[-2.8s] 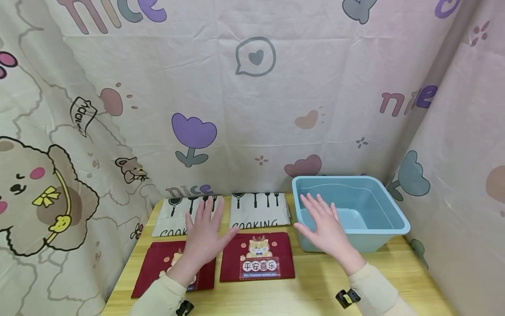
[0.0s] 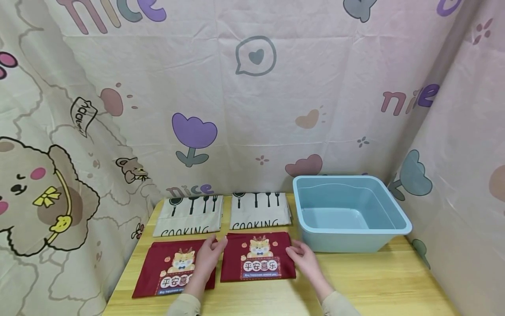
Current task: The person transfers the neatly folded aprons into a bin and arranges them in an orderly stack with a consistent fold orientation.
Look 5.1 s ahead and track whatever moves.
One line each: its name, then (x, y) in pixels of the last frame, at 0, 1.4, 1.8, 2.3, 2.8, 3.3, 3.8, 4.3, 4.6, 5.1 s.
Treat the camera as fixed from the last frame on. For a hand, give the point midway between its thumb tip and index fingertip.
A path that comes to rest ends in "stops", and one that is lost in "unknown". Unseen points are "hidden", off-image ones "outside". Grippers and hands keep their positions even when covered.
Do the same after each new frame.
folded red apron with cartoon print: (258, 256) (258, 256) (258, 256) (258, 256) (257, 256) (258, 256) (256, 255) (254, 253) (252, 251) (247, 245)
left hand: (213, 239) (218, 248) (217, 249) (217, 249) (217, 249) (217, 252) (216, 250) (214, 249) (212, 248) (205, 242)
right hand: (286, 248) (290, 251) (291, 251) (291, 252) (289, 252) (287, 252) (284, 250) (283, 248) (282, 247) (277, 240)

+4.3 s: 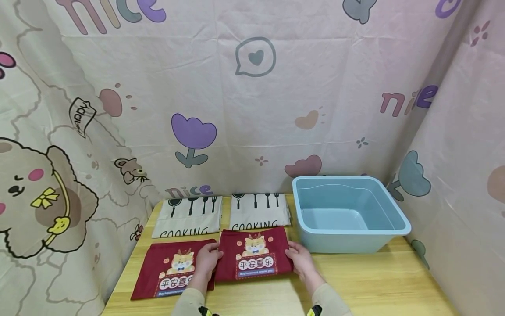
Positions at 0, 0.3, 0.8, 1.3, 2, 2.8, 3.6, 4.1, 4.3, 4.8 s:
folded red apron with cartoon print: (254, 254) (252, 252) (247, 246) (241, 237) (240, 226) (247, 216) (264, 209) (276, 209) (282, 209) (298, 207)
left hand: (214, 250) (211, 249) (204, 244) (197, 235) (193, 224) (199, 212) (218, 204) (230, 205) (235, 203) (253, 201)
right hand: (282, 249) (281, 248) (276, 241) (273, 233) (273, 222) (282, 212) (300, 205) (312, 204) (317, 205) (335, 203)

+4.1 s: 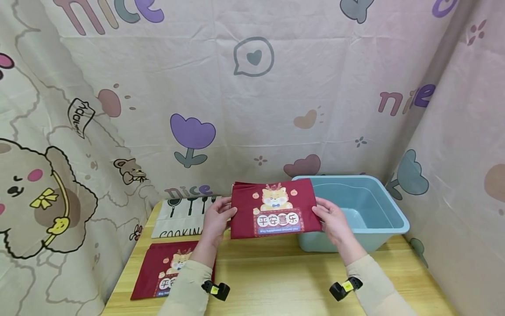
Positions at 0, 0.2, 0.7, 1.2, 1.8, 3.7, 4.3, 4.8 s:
folded red apron with cartoon print: (275, 208) (281, 208) (298, 206) (313, 205) (326, 207) (348, 198) stops
left hand: (229, 205) (234, 203) (252, 201) (267, 201) (280, 202) (306, 191) stops
right hand: (311, 203) (316, 204) (334, 202) (348, 202) (357, 201) (379, 192) stops

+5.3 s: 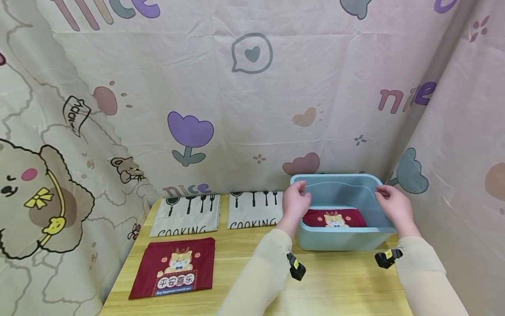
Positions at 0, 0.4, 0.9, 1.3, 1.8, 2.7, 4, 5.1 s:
left hand: (305, 188) (304, 189) (304, 195) (304, 197) (297, 203) (284, 213) (243, 217) (210, 227)
right hand: (375, 192) (369, 193) (362, 196) (357, 200) (345, 205) (323, 213) (290, 221) (265, 237)

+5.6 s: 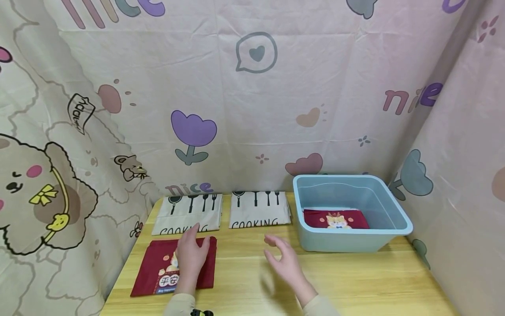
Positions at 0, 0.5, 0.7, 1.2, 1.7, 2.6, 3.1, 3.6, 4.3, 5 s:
left hand: (196, 232) (181, 243) (177, 246) (164, 254) (151, 254) (132, 258) (128, 262) stops
right hand: (261, 246) (257, 252) (255, 254) (250, 257) (242, 260) (228, 264) (225, 261) (222, 259) (215, 261) (211, 264)

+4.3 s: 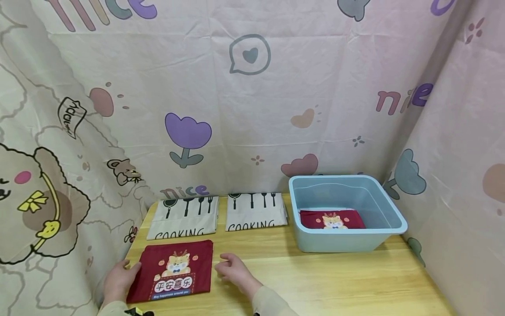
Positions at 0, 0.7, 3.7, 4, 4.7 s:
folded red apron with cartoon print: (172, 270) (172, 271) (176, 277) (176, 273) (183, 265)
right hand: (211, 265) (208, 267) (204, 273) (205, 271) (213, 265)

